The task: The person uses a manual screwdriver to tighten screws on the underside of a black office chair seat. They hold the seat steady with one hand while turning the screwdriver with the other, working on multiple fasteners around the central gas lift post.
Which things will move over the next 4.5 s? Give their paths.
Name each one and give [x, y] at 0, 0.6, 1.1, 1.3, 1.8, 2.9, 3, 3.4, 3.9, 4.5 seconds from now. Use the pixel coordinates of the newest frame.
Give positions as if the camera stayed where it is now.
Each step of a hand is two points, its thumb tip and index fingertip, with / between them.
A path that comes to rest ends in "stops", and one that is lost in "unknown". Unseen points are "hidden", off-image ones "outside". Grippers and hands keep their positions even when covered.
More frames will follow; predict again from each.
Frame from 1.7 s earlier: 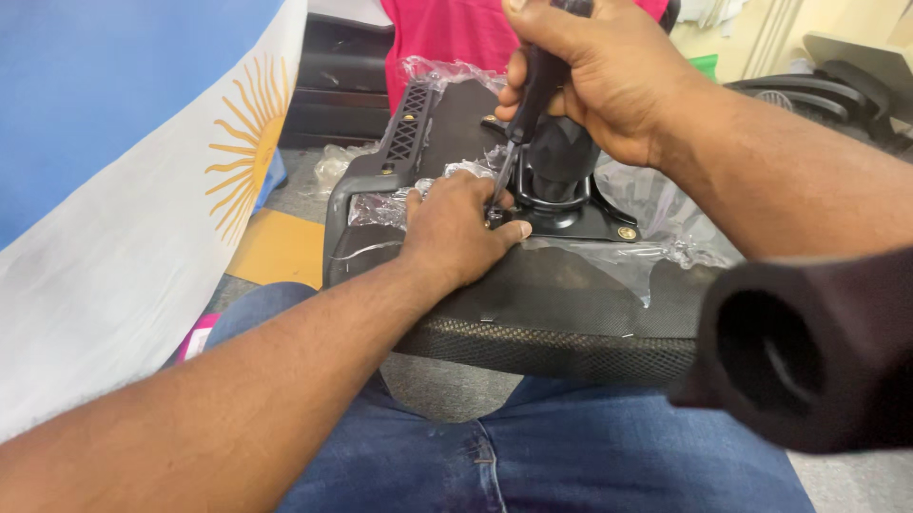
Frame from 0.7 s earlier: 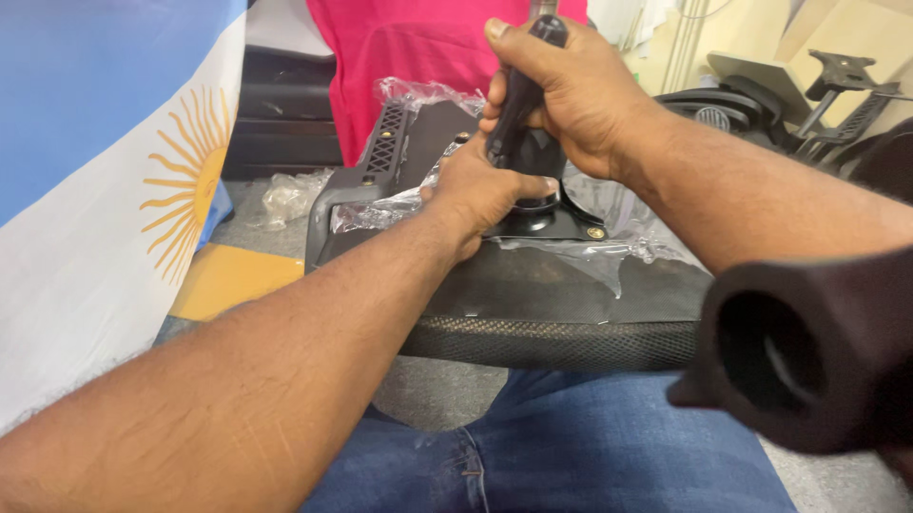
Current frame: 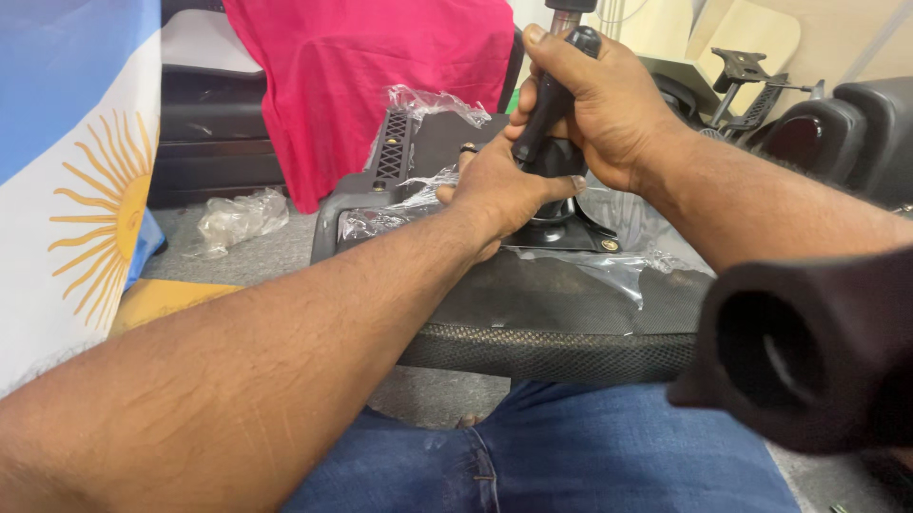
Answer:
black-handled screwdriver: [539, 125] [522, 122] [527, 124] [606, 97] [656, 129] [645, 124] [642, 122] [624, 128] [636, 128] [634, 123]
left hand: [582, 194]/[546, 148] [541, 215]/[506, 156] [514, 228]/[484, 168] [529, 236]/[505, 169] [603, 264]/[591, 243] stops
right hand: [531, 35]/[531, 66] [502, 43]/[513, 76] [528, 7]/[537, 36] outside/[630, 7] outside/[669, 44] outside/[652, 40] outside/[644, 36] outside/[623, 41] outside/[640, 42] outside/[637, 45]

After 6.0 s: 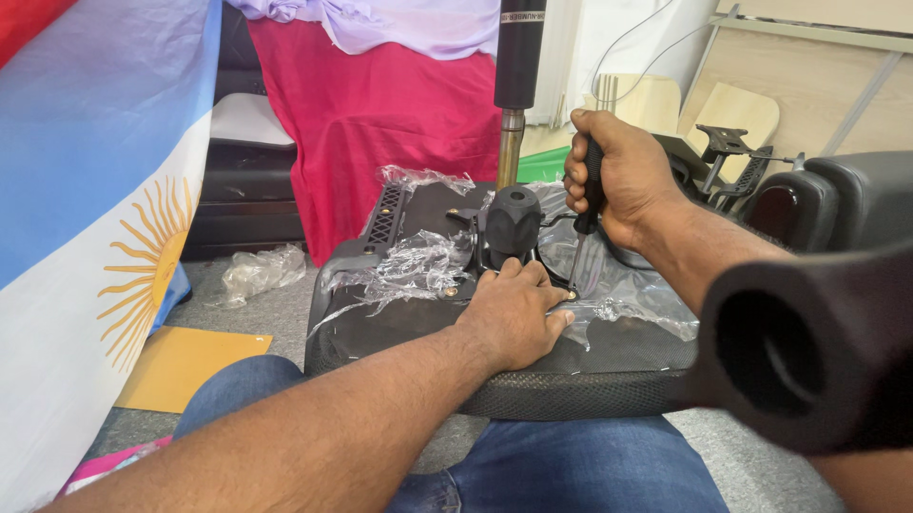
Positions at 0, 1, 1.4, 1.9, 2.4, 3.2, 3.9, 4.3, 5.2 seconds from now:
left hand: [571, 318]/[564, 295] [568, 314]/[554, 296] [558, 310]/[549, 276] [559, 286]/[562, 208] [566, 273]/[542, 181] [568, 297]/[551, 217] [568, 297]/[551, 220] [564, 299]/[549, 222] [562, 306]/[550, 241]

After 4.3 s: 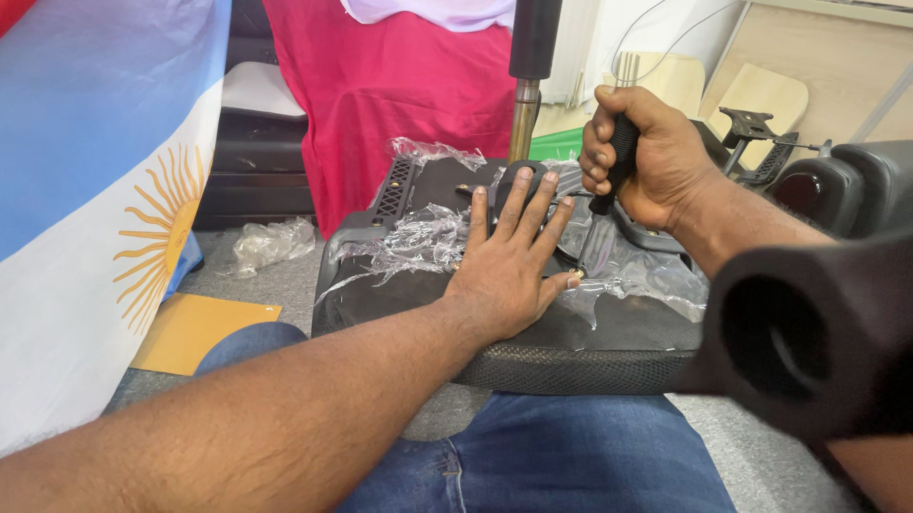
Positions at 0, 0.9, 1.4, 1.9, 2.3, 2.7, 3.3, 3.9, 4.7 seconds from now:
black-handled screwdriver: [606, 190] [600, 189] [611, 179] [612, 180] [613, 178] [609, 176] [607, 186] [600, 193] [629, 201]
left hand: [578, 278]/[566, 198] [576, 285]/[566, 218] [589, 305]/[581, 284] [594, 309]/[576, 285] [595, 310]/[578, 286] [593, 310]/[579, 284] [587, 316]/[576, 295] [599, 315]/[571, 309] [589, 323]/[579, 306]
right hand: [607, 87]/[611, 133] [599, 83]/[597, 125] [638, 58]/[618, 104] [638, 63]/[624, 108] [627, 64]/[622, 110] [629, 53]/[607, 97] [617, 77]/[610, 112] [629, 94]/[608, 117] [658, 124]/[640, 150]

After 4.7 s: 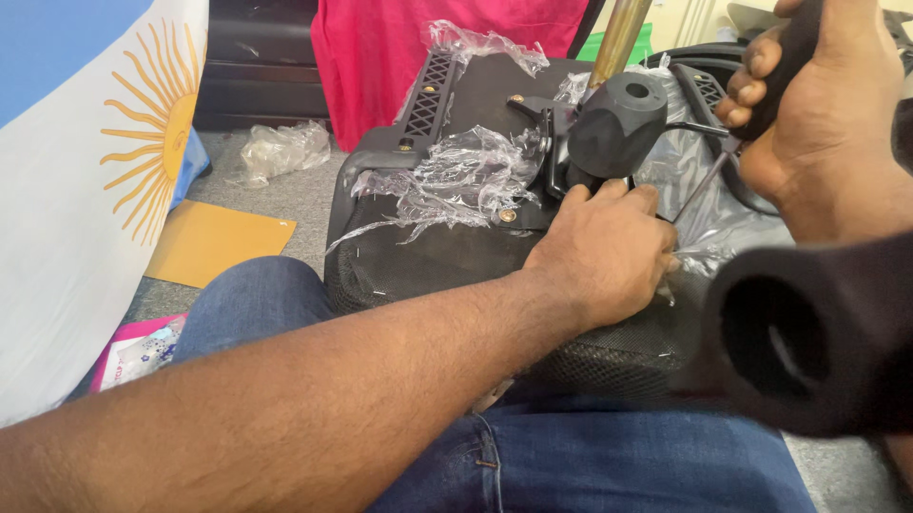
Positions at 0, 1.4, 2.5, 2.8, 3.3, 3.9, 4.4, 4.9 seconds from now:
black-handled screwdriver: [756, 117] [759, 108] [733, 98] [730, 95] [738, 91] [735, 75] [734, 70] [710, 88]
left hand: [676, 276]/[661, 254] [708, 222]/[675, 182] [675, 236]/[649, 230] [668, 236]/[643, 233] [692, 260]/[647, 222] [704, 283]/[653, 207] [704, 283]/[654, 207] [692, 288]/[655, 225]
right hand: outside/[790, 41] outside/[782, 38] outside/[751, 28] outside/[745, 35] outside outside outside outside

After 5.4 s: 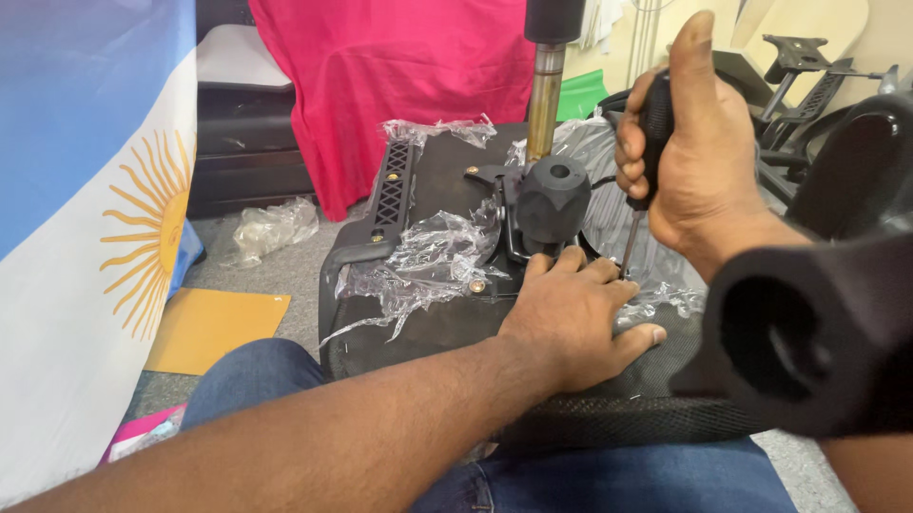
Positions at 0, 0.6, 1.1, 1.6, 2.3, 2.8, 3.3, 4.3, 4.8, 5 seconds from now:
right hand: [698, 32]/[646, 99] [700, 30]/[646, 88] [648, 56]/[647, 82] [702, 40]/[666, 92] [701, 47]/[659, 87] [727, 37]/[667, 92] [720, 47]/[659, 100] [732, 45]/[654, 111] [714, 49]/[637, 117] [702, 50]/[633, 111]

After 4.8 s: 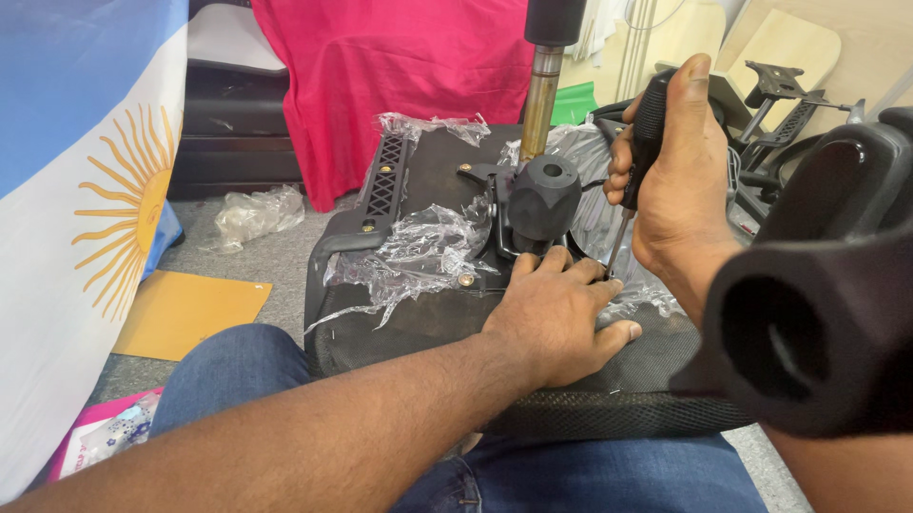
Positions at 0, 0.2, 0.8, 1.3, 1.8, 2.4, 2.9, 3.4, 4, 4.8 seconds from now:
black-handled screwdriver: [636, 177] [635, 175] [658, 176] [649, 172] [655, 172] [641, 174] [648, 169] [652, 171] stops
right hand: [714, 61]/[636, 122] [703, 60]/[632, 116] [752, 44]/[682, 106] [723, 47]/[658, 103] [734, 38]/[668, 96] [715, 55]/[644, 105] [735, 54]/[665, 95] [716, 63]/[657, 99] [744, 64]/[670, 104] [730, 69]/[674, 104]

